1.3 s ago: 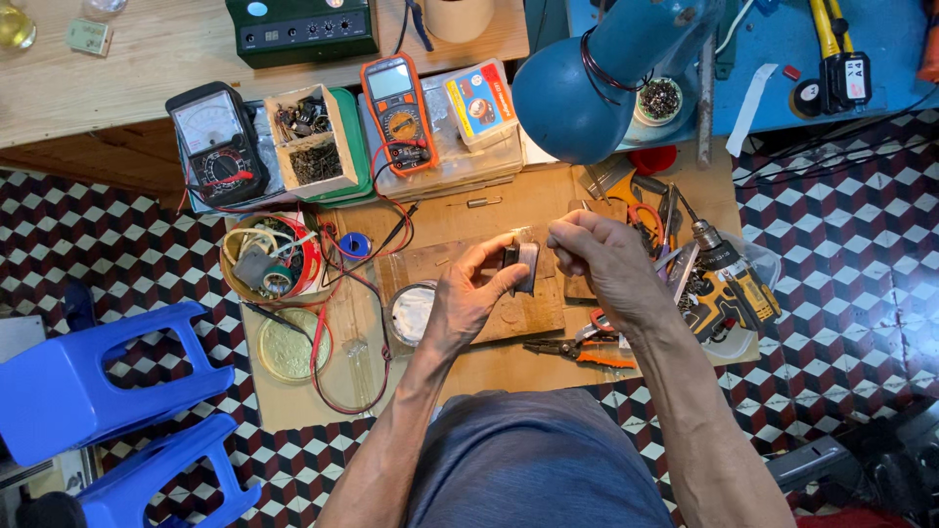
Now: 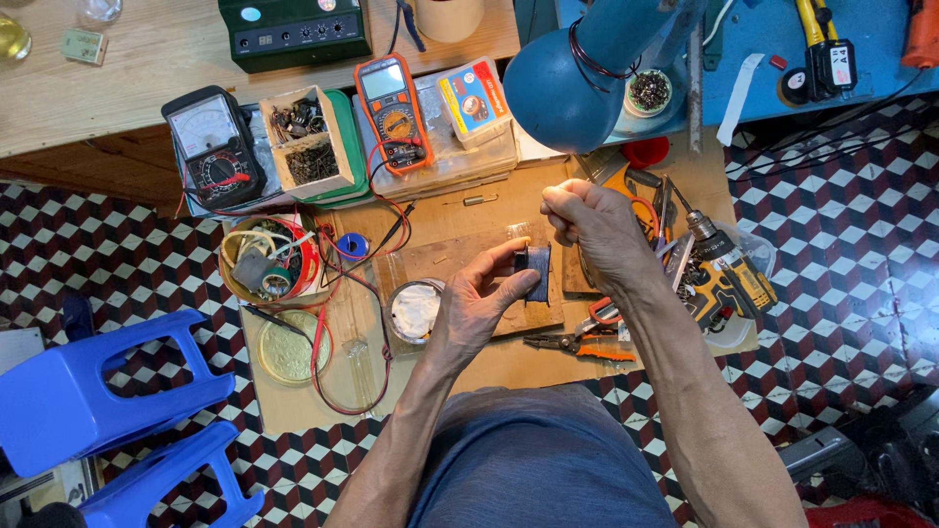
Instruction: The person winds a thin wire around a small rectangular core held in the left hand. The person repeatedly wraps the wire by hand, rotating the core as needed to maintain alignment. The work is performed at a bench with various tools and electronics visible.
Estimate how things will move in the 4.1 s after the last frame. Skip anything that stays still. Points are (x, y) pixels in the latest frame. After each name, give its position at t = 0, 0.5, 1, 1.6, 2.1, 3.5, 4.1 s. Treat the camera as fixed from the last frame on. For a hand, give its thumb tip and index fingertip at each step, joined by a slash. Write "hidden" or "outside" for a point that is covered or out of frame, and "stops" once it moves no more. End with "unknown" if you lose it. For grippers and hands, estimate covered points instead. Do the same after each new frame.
small black rectangular coil bobbin: (533, 273) (530, 244) (527, 227) (526, 229) (524, 247) (531, 247) (522, 228)
thin winding wire: (541, 214) (548, 244) (542, 259) (543, 260) (544, 236) (546, 228) (538, 259)
left hand: (529, 280)/(523, 244) (523, 244)/(518, 216) (523, 227)/(516, 199) (522, 230)/(514, 200) (524, 252)/(512, 218) (524, 252)/(518, 221) (518, 228)/(510, 200)
right hand: (551, 193)/(549, 215) (543, 245)/(536, 260) (551, 263)/(542, 281) (551, 263)/(542, 282) (557, 233)/(549, 250) (538, 228)/(527, 239) (544, 264)/(539, 281)

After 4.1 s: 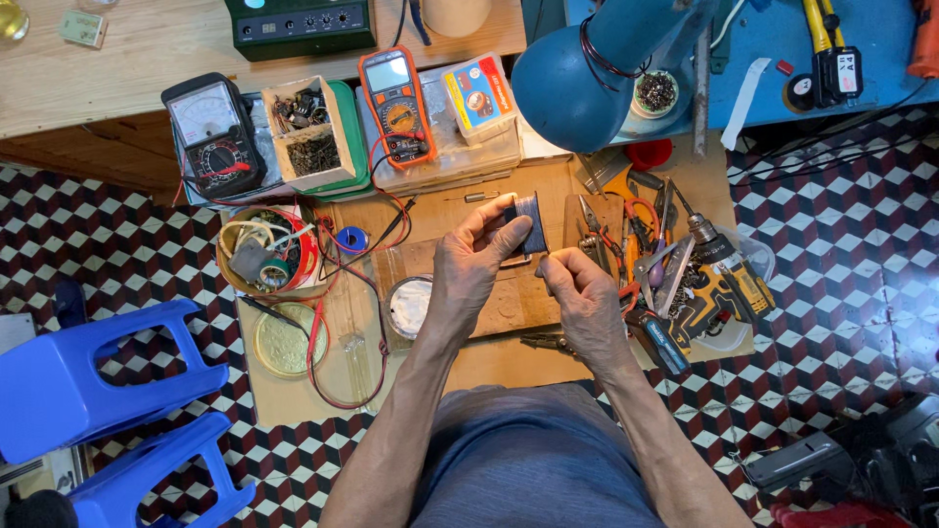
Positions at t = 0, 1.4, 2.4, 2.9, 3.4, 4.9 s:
small black rectangular coil bobbin: (525, 226) (519, 241) (525, 259) (532, 248) (531, 235) (513, 256)
thin winding wire: (540, 258) (546, 234) (530, 209) (545, 229) (546, 263) (525, 226)
left hand: (522, 226)/(514, 198) (521, 251)/(508, 213) (521, 265)/(513, 229) (526, 247)/(527, 219) (525, 234)/(523, 213) (511, 264)/(502, 228)
right hand: (546, 263)/(540, 280) (563, 233)/(554, 253) (538, 185)/(538, 208) (539, 232)/(524, 241) (556, 264)/(544, 280) (539, 216)/(535, 237)

